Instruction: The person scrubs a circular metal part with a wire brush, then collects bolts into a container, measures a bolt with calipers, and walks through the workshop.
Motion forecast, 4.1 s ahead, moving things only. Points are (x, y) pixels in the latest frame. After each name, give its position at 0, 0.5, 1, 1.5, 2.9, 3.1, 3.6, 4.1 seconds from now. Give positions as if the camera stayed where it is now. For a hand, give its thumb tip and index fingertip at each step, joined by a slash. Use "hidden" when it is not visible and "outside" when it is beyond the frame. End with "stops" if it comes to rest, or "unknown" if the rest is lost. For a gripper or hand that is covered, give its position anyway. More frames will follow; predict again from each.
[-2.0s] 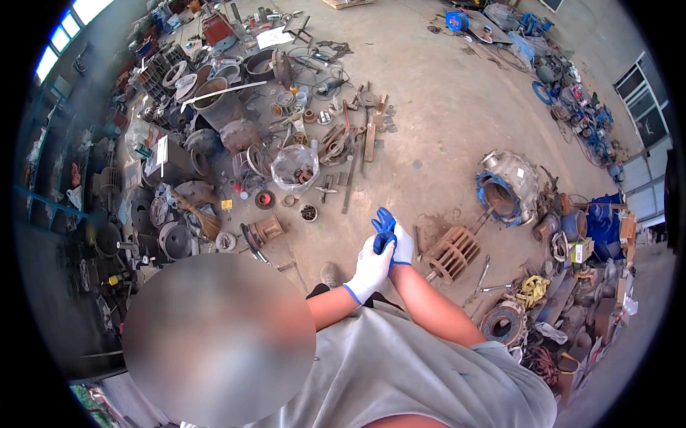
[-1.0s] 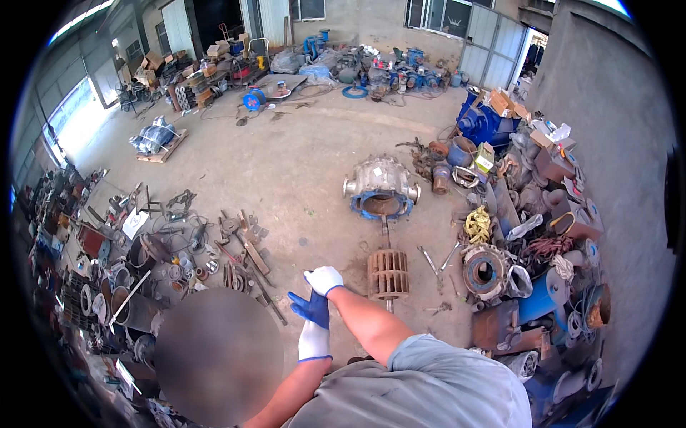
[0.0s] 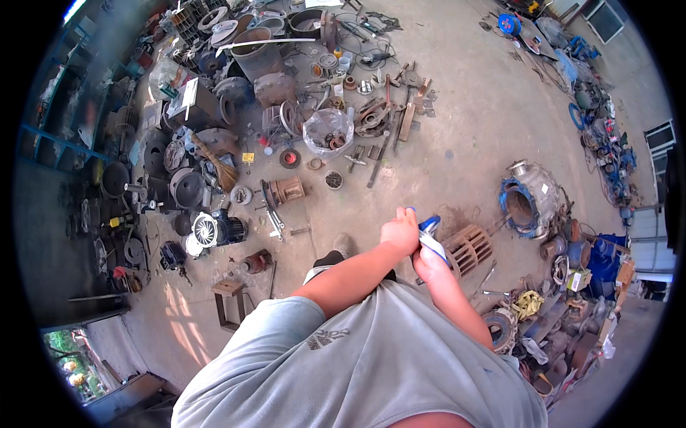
pair of white and blue work gloves: (428, 236) (333, 214) (321, 205) (321, 205) hidden hidden hidden hidden
left hand: (411, 232)/(406, 219) (332, 222)/(327, 218) (285, 232)/(287, 230) (339, 213)/(334, 217) (522, 27)/(519, 32) (518, 18)/(515, 23) outside outside
right hand: (417, 231)/(410, 223) (454, 258)/(445, 255) (421, 365)/(421, 365) (453, 270)/(452, 271) (526, 30)/(524, 36) (519, 20)/(518, 24) outside outside

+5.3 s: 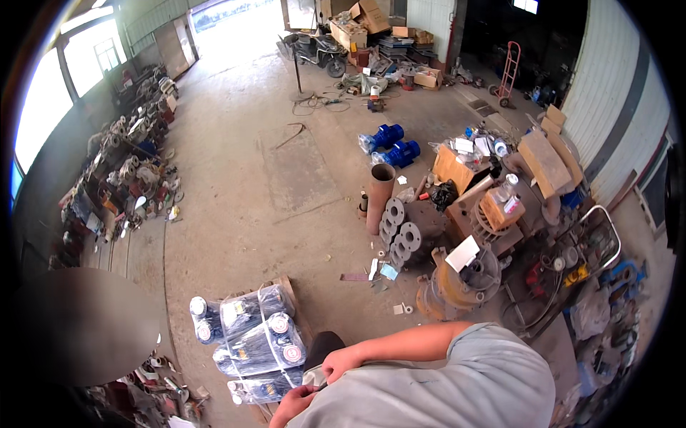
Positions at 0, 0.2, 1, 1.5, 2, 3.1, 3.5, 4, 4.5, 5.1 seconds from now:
black waist pouch with strap and cable: hidden (289, 347) (229, 156) hidden hidden hidden hidden (480, 52) (509, 55) (541, 62)
left hand: (318, 393)/(318, 392) (280, 335)/(287, 342) (229, 143)/(231, 147) (255, 123)/(252, 125) (299, 86)/(296, 88) (400, 59)/(396, 60) (423, 51)/(419, 50) (476, 47)/(473, 47) (508, 51)/(505, 51) (538, 59)/(537, 58)
right hand: (330, 383)/(334, 379) (328, 295)/(332, 300) (346, 175)/(345, 177) (332, 121)/(332, 123) (349, 105)/(348, 107) (418, 94)/(418, 98) (443, 101)/(443, 105) (503, 83)/(503, 85) (529, 96)/(529, 98) (540, 63)/(541, 63)

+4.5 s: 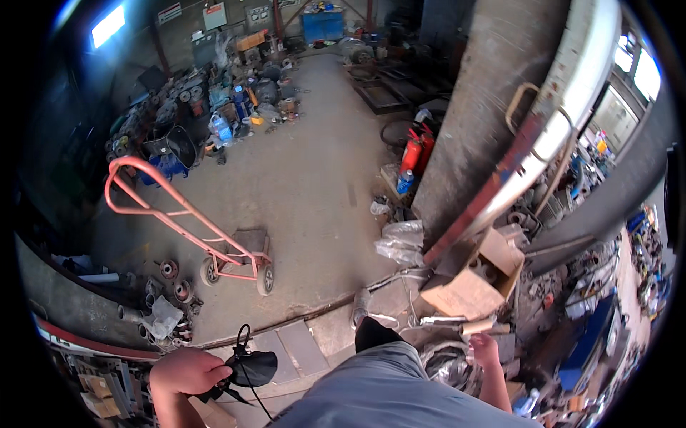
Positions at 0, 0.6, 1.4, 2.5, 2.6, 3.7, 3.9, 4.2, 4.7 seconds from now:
black waist pouch with strap and cable: (250, 369) (277, 118) (298, 52) (310, 15) (311, 13) (312, 0) outside outside outside
left hand: (226, 376)/(216, 378) (260, 120)/(251, 123) (289, 46)/(282, 48) (311, 10)/(309, 8) (311, 8)/(309, 6) (323, 3)/(325, 4) (317, 10)/(319, 11) (306, 0)/(305, 1) (334, 2)/outside
right hand: (468, 338)/(467, 337) (285, 131)/(275, 118) (287, 53)/(278, 53) (304, 17)/(301, 17) (304, 16)/(302, 16) outside outside outside outside

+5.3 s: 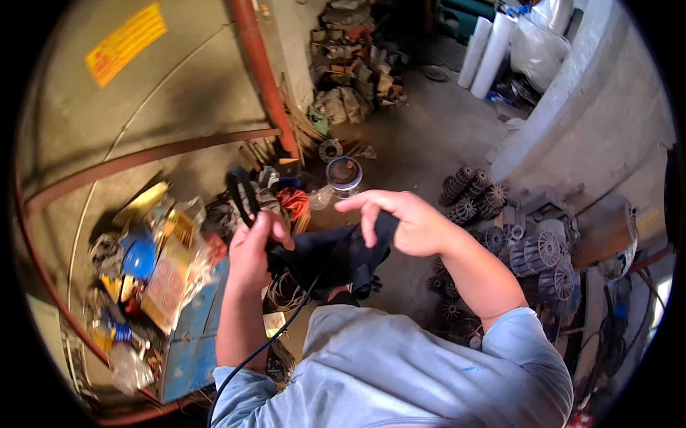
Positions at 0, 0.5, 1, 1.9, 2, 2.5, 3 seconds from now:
black waist pouch with strap and cable: (330, 255) (396, 103) (435, 49) (488, 39) (494, 39) (530, 51) (562, 72)
left hand: (265, 211)/(276, 233) (392, 110)/(398, 98) (434, 59)/(437, 52) (483, 35)/(487, 35) (490, 34)/(493, 35) (529, 48)/(530, 50) (559, 69)/(561, 71)
right hand: (366, 223)/(344, 208) (408, 104)/(410, 92) (437, 52)/(439, 45) (504, 55)/(504, 57) (515, 64)/(516, 67) (578, 73)/(587, 71) (603, 91)/(609, 91)

